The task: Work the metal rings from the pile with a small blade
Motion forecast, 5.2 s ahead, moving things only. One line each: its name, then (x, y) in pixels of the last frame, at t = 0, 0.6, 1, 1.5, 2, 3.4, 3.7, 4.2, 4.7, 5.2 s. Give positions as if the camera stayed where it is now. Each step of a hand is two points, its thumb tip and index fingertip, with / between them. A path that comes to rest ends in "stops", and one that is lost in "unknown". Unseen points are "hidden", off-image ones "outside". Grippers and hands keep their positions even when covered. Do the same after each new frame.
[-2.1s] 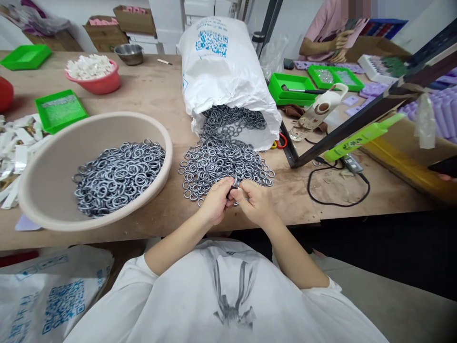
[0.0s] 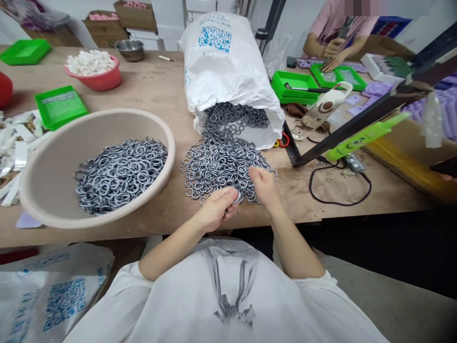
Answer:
small blade with cream handle: hidden (273, 156) (248, 178) (240, 178) (229, 184) (242, 185) (241, 184) (231, 191) (235, 191) (232, 169)
handful of grey metal rings: (235, 198) (217, 195) (229, 186) (226, 187) (225, 190) (230, 188) (229, 190) (224, 196) (222, 201) (208, 203)
left hand: (239, 187)/(230, 201) (225, 184)/(225, 186) (234, 171)/(231, 178) (232, 173)/(229, 186) (230, 172)/(223, 187) (230, 178)/(230, 185) (233, 180)/(231, 188) (232, 185)/(223, 194) (230, 190)/(226, 198) (214, 191)/(218, 193)
right hand: (251, 169)/(255, 185) (262, 157)/(264, 161) (235, 176)/(238, 178) (226, 181)/(228, 177) (228, 187)/(235, 196) (232, 182)/(228, 182) (227, 186)/(225, 180) (228, 195)/(235, 204) (224, 193)/(227, 189) (227, 168)/(230, 171)

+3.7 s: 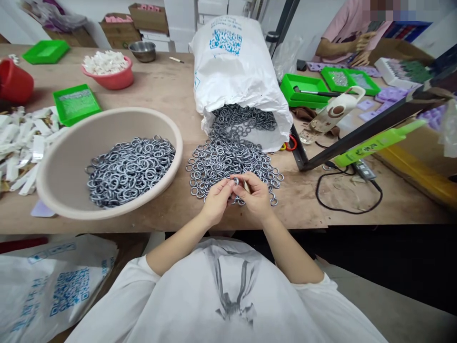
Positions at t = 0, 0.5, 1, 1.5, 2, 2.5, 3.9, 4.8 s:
small blade with cream handle: (246, 185) (236, 192) (240, 191) (237, 170) (249, 175) (246, 180) (231, 188) (246, 184)
handful of grey metal rings: (233, 191) (229, 196) (227, 202) (212, 203) (227, 192) (229, 190) (227, 193) (229, 200)
left hand: (238, 181)/(236, 188) (237, 185)/(227, 194) (235, 191)/(230, 198) (218, 191)/(222, 193) (233, 177)/(229, 184) (232, 179)/(230, 189) (232, 176)/(227, 192) (239, 188)/(235, 197)
right hand: (232, 186)/(230, 180) (233, 195)/(240, 205) (229, 193)/(232, 189) (233, 169)/(235, 172) (238, 172)/(238, 177) (232, 183)/(230, 180) (229, 189)/(237, 201) (235, 185)/(234, 179)

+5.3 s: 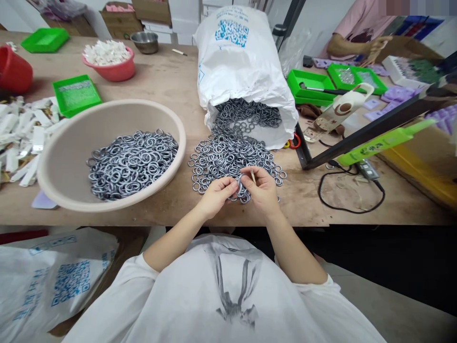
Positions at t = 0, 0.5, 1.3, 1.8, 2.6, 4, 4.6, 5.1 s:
small blade with cream handle: (253, 176) (250, 184) (258, 187) (254, 192) (258, 189) (253, 185) stops
handful of grey metal rings: (234, 191) (232, 191) (245, 192) (238, 193) (239, 194) (235, 191) (235, 194) (236, 196)
left hand: (242, 182)/(235, 191) (235, 175)/(235, 188) (254, 181)/(243, 192) (248, 184)/(243, 192) (250, 186)/(247, 189) (244, 178)/(241, 186) (248, 182)/(245, 186) (248, 183)/(245, 188)
right hand: (242, 176)/(242, 172) (236, 185)/(239, 178) (246, 186)/(250, 182) (240, 192)/(243, 187) (243, 190)/(244, 182) (239, 188)/(237, 177) (239, 187)/(239, 180) (241, 186)/(239, 179)

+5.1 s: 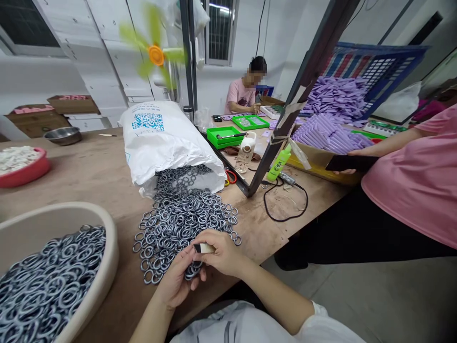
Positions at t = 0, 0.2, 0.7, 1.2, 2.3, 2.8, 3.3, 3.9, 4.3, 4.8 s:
small blade with cream handle: (204, 249) (204, 252) (196, 250) (190, 227) (195, 254) (213, 234) (224, 226) (214, 210) (213, 201) (202, 217)
handful of grey metal rings: (193, 268) (192, 268) (187, 274) (179, 260) (186, 283) hidden hidden hidden hidden hidden
left hand: (198, 248)/(202, 250) (200, 249)/(201, 254) (195, 257)/(194, 266) (181, 243)/(186, 249) (191, 274)/(194, 284) (88, 286)/(91, 259) (64, 247)/(41, 237) (181, 210)/(185, 201) (184, 213)/(182, 212) (183, 223)/(186, 223)
right hand: (192, 257)/(190, 247) (191, 263)/(190, 251) (182, 259)/(188, 262) (177, 232)/(185, 235) (181, 261)/(190, 257) (201, 238)/(209, 242) (214, 229)/(219, 235) (208, 213)/(211, 213) (202, 205)/(202, 209) (193, 220)/(197, 222)

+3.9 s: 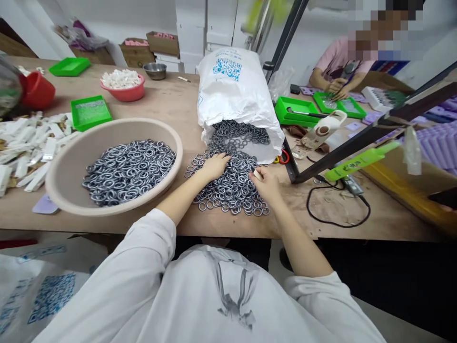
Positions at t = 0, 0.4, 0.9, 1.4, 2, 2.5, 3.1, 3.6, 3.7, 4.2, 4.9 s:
small blade with cream handle: (257, 174) (264, 163) (245, 175) (244, 181) (237, 199) (239, 229) (243, 241) (236, 236) (232, 235) (239, 222) (235, 196)
grey metal ring: hidden hidden (225, 173) (232, 187) (229, 196) (227, 227) (229, 246) (224, 231) (223, 230) (230, 219) (228, 192)
left hand: (227, 163)/(231, 157) (230, 165)/(226, 165) (227, 171)/(229, 173) (233, 181)/(239, 178) (228, 192)/(229, 192) (230, 236)/(229, 224) (230, 242)/(233, 238) (223, 231)/(224, 231) (222, 229)/(222, 229) (230, 219)/(230, 219) (228, 191)/(230, 197)
right hand: (251, 173)/(253, 176) (253, 162)/(249, 168) (236, 173)/(238, 178) (232, 178)/(234, 180) (227, 198)/(228, 201) (229, 229)/(226, 232) (232, 242)/(230, 241) (223, 236)/(222, 234) (220, 234)/(221, 234) (229, 219)/(230, 225) (224, 194)/(227, 187)

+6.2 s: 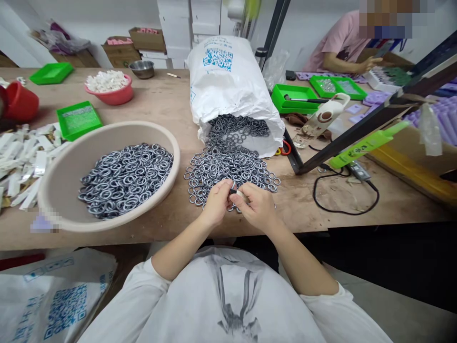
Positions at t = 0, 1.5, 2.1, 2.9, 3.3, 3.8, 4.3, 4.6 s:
small blade with cream handle: (236, 192) (250, 185) (244, 188) (234, 196) (240, 194) (242, 161) (244, 190) (241, 191)
grey metal ring: (233, 188) (237, 194) (235, 198) (229, 199) (230, 196) (217, 199) (228, 203) (227, 202)
left hand: (235, 179)/(232, 191) (238, 188)/(239, 196) (237, 188)/(235, 203) (235, 190)/(225, 202) (234, 196)/(230, 207) (221, 196)/(224, 190) (237, 189)/(235, 198) (233, 190)/(230, 201)
right hand: (231, 195)/(239, 205) (239, 184)/(236, 190) (235, 188)/(234, 192) (231, 197)/(242, 210) (233, 193)/(237, 191) (238, 163)/(238, 166) (233, 190)/(232, 190) (234, 192)/(238, 202)

